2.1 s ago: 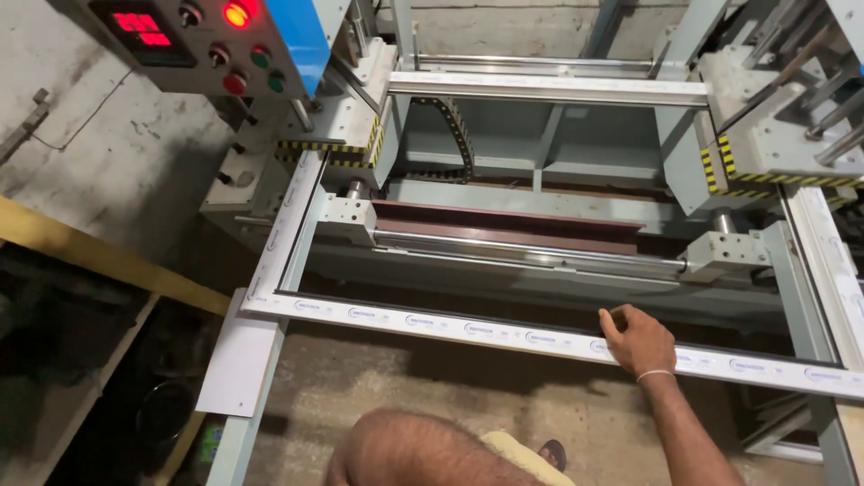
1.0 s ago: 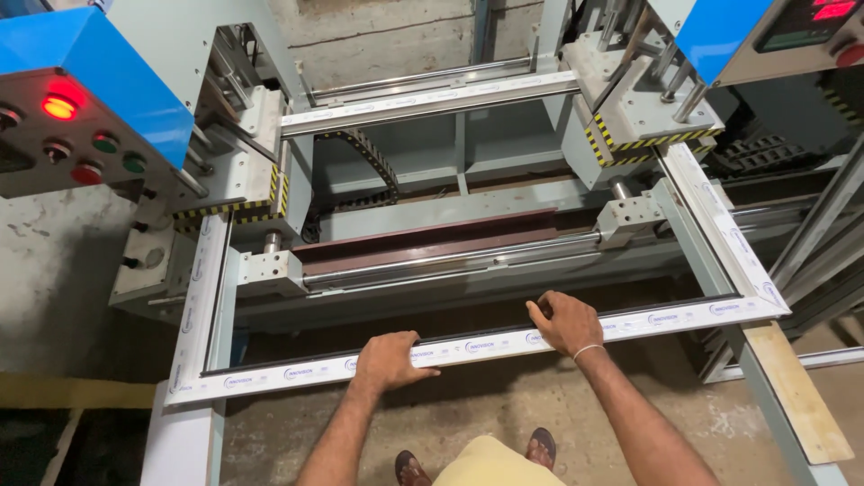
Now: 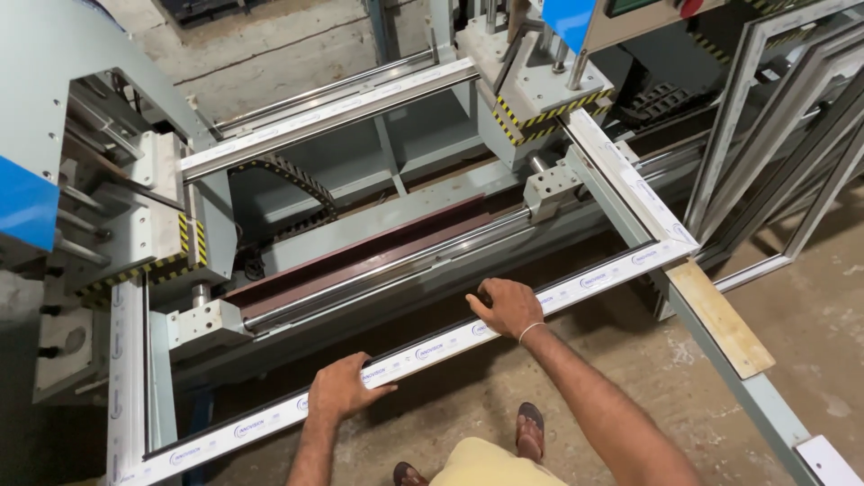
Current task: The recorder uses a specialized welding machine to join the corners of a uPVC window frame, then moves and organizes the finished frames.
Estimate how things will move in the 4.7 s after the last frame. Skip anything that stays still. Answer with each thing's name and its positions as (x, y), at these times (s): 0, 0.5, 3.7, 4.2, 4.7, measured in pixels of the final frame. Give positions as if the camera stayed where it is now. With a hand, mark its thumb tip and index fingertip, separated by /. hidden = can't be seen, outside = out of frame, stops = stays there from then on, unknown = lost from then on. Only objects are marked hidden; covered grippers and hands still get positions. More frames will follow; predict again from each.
white welded uPVC window frame: (385, 243) (386, 240) (478, 202) (482, 204) (399, 237)

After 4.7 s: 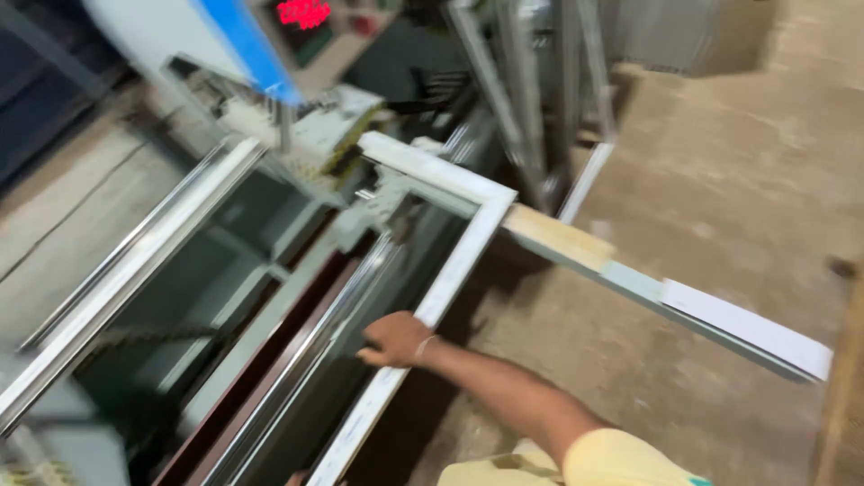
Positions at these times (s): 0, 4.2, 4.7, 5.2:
white welded uPVC window frame: (263, 331) (543, 149) (547, 103) (512, 15)
right hand: (361, 356)/(378, 342) (613, 370)/(606, 347) (592, 256)/(588, 236) (546, 181)/(548, 146)

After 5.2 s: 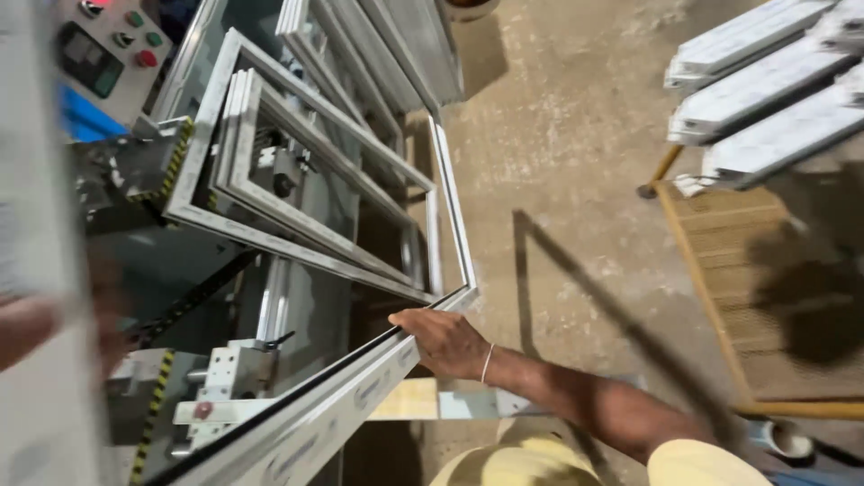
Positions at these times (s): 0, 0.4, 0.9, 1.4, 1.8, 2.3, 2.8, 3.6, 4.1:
white welded uPVC window frame: (277, 203) (322, 184) (362, 159) (389, 112) (356, 120) (326, 136) (313, 139) (319, 148) (317, 145)
right hand: (418, 339)/(398, 313) (378, 334)/(371, 299) (388, 317)/(395, 285) (409, 269)/(409, 243) (422, 337)/(426, 306) (463, 399)/(465, 374) (505, 401)/(506, 383) (493, 405)/(498, 387) (502, 406)/(493, 392)

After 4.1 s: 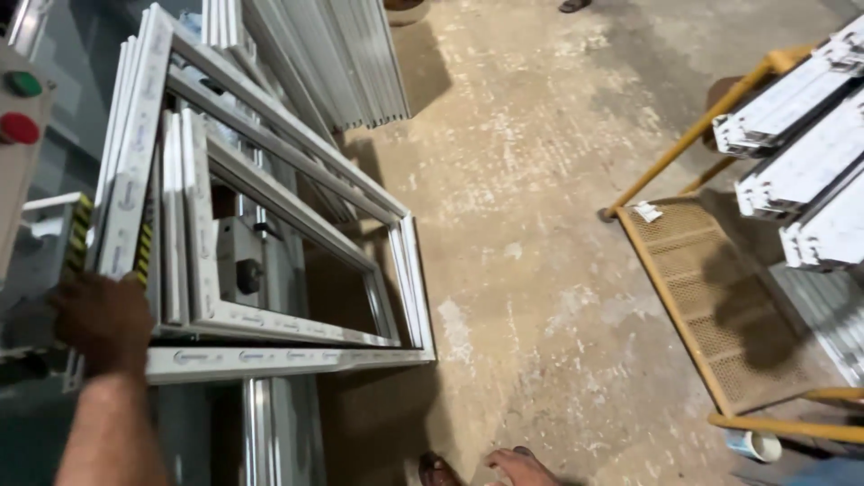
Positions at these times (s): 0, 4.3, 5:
white welded uPVC window frame: (270, 229) (705, 3) (705, 3)
pair of short white mitred uPVC profiles: hidden (852, 119) outside
left hand: (135, 278)/(81, 284) (691, 289)/(678, 276) outside
right hand: (501, 477)/(488, 462) (772, 130)/(840, 132) (859, 249)/outside

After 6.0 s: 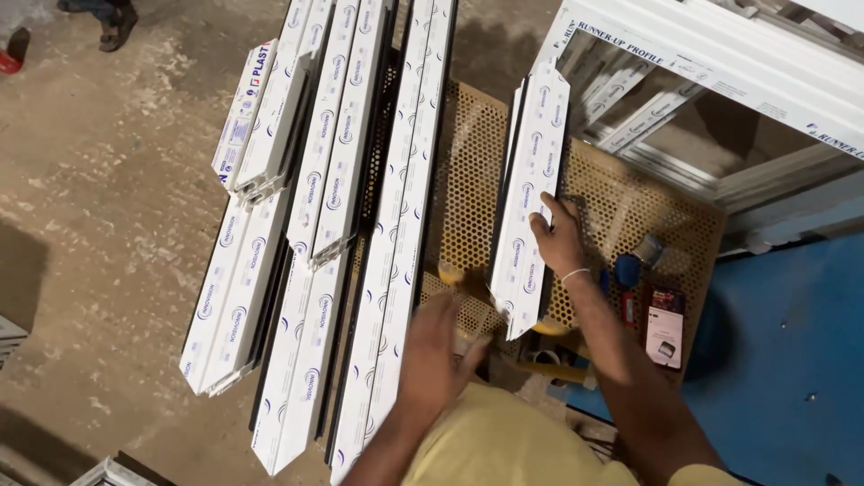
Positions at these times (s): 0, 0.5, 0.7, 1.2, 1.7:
pair of short white mitred uPVC profiles: (531, 203) (523, 212) (506, 192) stops
pair of long white mitred uPVC profiles: (406, 229) (406, 229) (406, 229) (401, 212) (413, 195)
left hand: (482, 336)/(448, 294) (510, 308)/(480, 274) (424, 338)/(389, 303) (366, 350)/(335, 330) (419, 359)/(371, 325)
right hand: (532, 217)/(542, 194) (524, 229)/(536, 203) (456, 250)/(460, 238) (386, 297)/(378, 301) (407, 289)/(391, 294)

